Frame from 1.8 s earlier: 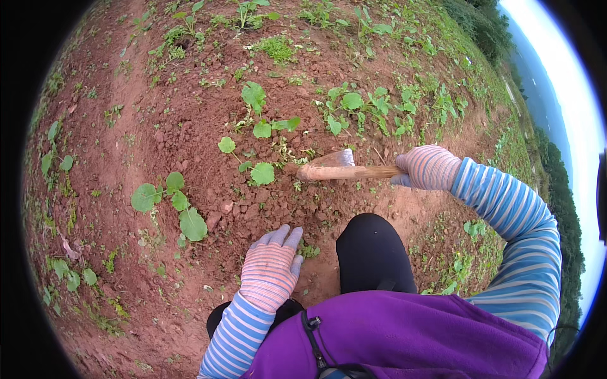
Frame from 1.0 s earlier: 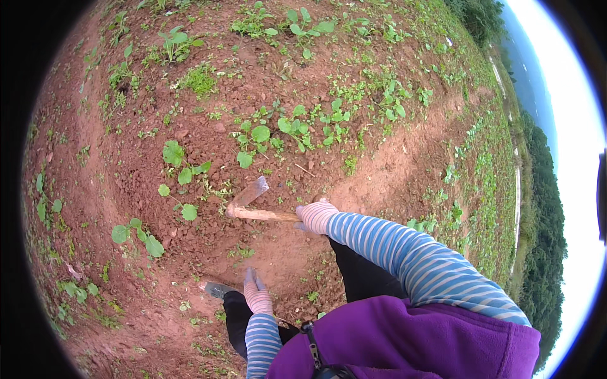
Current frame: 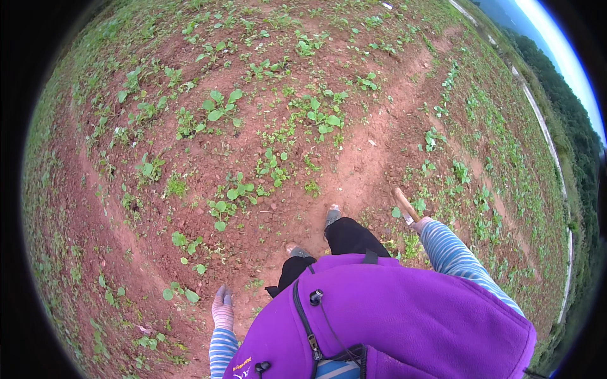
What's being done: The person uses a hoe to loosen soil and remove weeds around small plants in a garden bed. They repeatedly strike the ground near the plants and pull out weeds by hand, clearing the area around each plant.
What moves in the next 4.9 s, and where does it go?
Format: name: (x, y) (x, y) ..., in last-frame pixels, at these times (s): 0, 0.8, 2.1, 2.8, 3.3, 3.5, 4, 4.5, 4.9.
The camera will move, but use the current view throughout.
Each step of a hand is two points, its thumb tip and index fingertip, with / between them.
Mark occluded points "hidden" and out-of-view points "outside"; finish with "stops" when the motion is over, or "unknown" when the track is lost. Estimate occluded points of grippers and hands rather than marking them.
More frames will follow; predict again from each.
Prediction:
short wooden-handled hoe: (406, 206) (431, 213) (426, 80) (394, 54) (386, 65) (371, 68) (358, 65) (361, 64) (363, 61)
left hand: (228, 294)/(225, 284) (288, 171)/(287, 170) (367, 168)/(364, 172) (377, 83)/(372, 83) (397, 80)/(394, 79) (395, 81)/(392, 82) (375, 81)/(370, 83) stops
right hand: (412, 227)/(418, 229) (436, 233)/(438, 237) (434, 86)/(438, 87) (398, 59)/(402, 59) (398, 69)/(398, 68) (386, 68)/(384, 66) (369, 65)/(369, 64) (373, 65)/(374, 65) (372, 62)/(374, 63)

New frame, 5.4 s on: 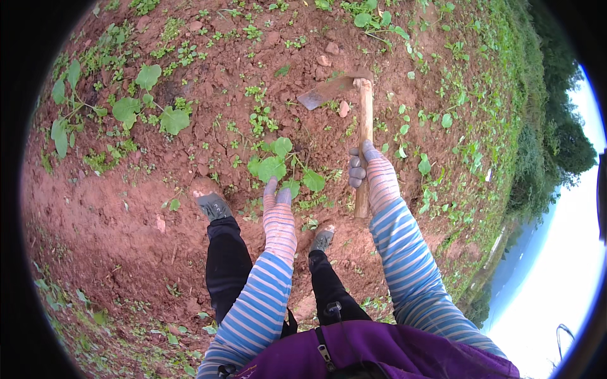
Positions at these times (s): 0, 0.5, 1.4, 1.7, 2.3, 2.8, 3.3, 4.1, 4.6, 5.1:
short wooden-handled hoe: (366, 118) (361, 116) (378, 109) (357, 132) (382, 121) (392, 151) (405, 170) (360, 211) (369, 237) (361, 242)
left hand: (287, 192)/(274, 178) (285, 195)/(272, 180) (282, 191)/(266, 176) (286, 191)/(269, 177) (275, 196)/(260, 179) (277, 193)/(261, 180) (283, 195)/(269, 183) (285, 202)/(272, 186) (288, 204)/(276, 187) (289, 205)/(277, 188)
right hand: (365, 138)/(359, 150) (348, 126)/(343, 138) (370, 131)/(359, 141) (360, 143)/(352, 156) (376, 140)/(365, 150) (393, 171)/(379, 179) (398, 190)/(386, 197) (356, 219)/(346, 226) (362, 234)/(356, 239) (354, 240)/(349, 248)

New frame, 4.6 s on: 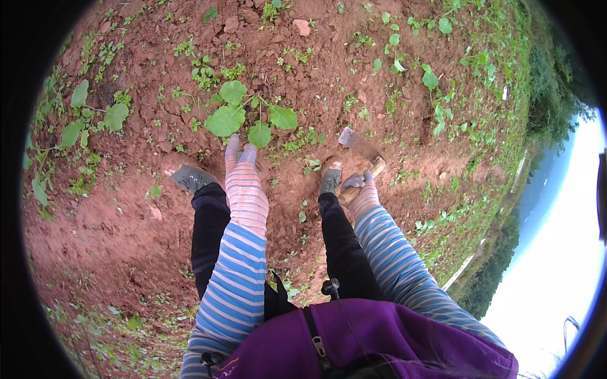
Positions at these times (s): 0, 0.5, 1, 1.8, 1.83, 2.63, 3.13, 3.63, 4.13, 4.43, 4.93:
short wooden-handled hoe: (374, 171) (365, 179) (369, 163) (317, 185) (313, 186) (349, 175) (266, 207) (283, 207) (261, 180) (251, 197) (250, 188)
left hand: (249, 155)/(236, 138) (252, 155)/(239, 138) (245, 157)/(227, 143) (233, 164)/(218, 150) (233, 164)/(219, 150) (211, 167)/(196, 158) (137, 201)/(116, 207) (137, 199)/(120, 204) (138, 191)/(118, 198) (142, 187)/(121, 195) (138, 183)/(117, 189)
right hand: (365, 168)/(358, 176) (356, 177)/(352, 187) (358, 168)/(350, 179) (322, 188)/(322, 200) (313, 191)/(314, 204) (349, 191)/(343, 203) (314, 183)/(311, 175) (320, 194)/(317, 179) (313, 168)/(315, 154) (285, 178)/(285, 164) (282, 176)/(286, 158)

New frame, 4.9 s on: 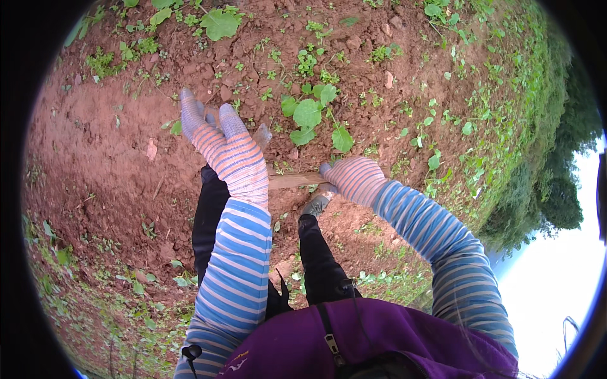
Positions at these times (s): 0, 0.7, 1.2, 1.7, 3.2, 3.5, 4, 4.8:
short wooden-handled hoe: (290, 180) (323, 149) (362, 86) (355, 85) (407, 107) (393, 116) (432, 57) (451, 66)
left hand: (226, 107)/(187, 93) (243, 105)/(204, 87) (261, 101)/(228, 80) (330, 157)/(322, 138) (340, 164)/(334, 147) (339, 168)/(334, 151) (343, 153)/(338, 138) (327, 100)/(326, 90)
right hand: (327, 184)/(336, 172) (367, 170)/(378, 158) (379, 129)/(381, 136) (384, 129)/(390, 129) (421, 165)/(414, 170) (397, 159)/(387, 169) (421, 88)/(405, 94) (434, 98)/(419, 103)

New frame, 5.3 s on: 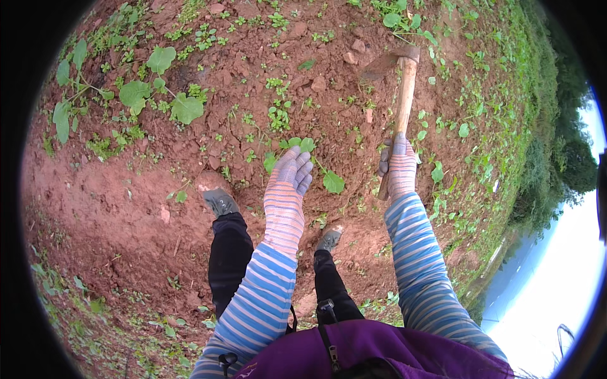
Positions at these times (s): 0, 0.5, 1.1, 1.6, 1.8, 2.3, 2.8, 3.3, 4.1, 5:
short wooden-handled hoe: (405, 93) (349, 93) (306, 135) (310, 128) (333, 111) (327, 107) (304, 109) (303, 131) (304, 117) (297, 184)
left hand: (290, 161)/(294, 150) (289, 164)/(291, 155) (261, 176)/(250, 164) (248, 183)/(234, 173) (243, 183)/(231, 173) (249, 180)/(235, 170) (244, 181)/(231, 172) (235, 185)/(224, 176) (230, 189)/(220, 180) (212, 201)/(201, 188)
right hand: (399, 136)/(388, 147) (363, 142)/(360, 153) (340, 172)/(352, 169) (346, 165)/(355, 161) (366, 159)/(372, 161) (364, 161)/(370, 161) (344, 165)/(350, 166) (342, 161)/(350, 155) (345, 157)/(356, 153) (339, 204)/(349, 195)

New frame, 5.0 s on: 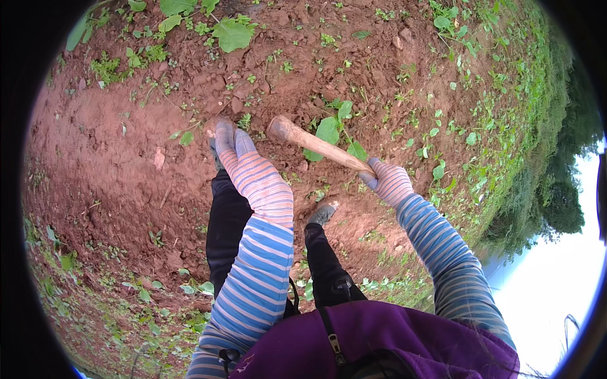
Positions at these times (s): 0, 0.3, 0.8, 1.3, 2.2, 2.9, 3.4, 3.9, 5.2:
short wooden-handled hoe: (320, 147) (332, 171) (346, 144) (267, 143) (314, 122) (254, 125) (303, 149) (305, 140) (319, 82)
left hand: (236, 143)/(223, 127) (231, 143)/(217, 125) (231, 143)/(218, 125) (176, 168)/(155, 159) (186, 176)/(157, 162) (182, 178)/(157, 165) (180, 175)/(152, 159) (295, 175)/(247, 133) (345, 142)/(330, 131)
right hand: (360, 176)/(370, 169) (378, 191)/(390, 182) (380, 185)/(390, 182) (309, 175)/(324, 170) (354, 152)/(368, 147) (300, 162)/(317, 154) (344, 171)/(360, 163) (349, 163)/(364, 154) (336, 154)/(327, 145)

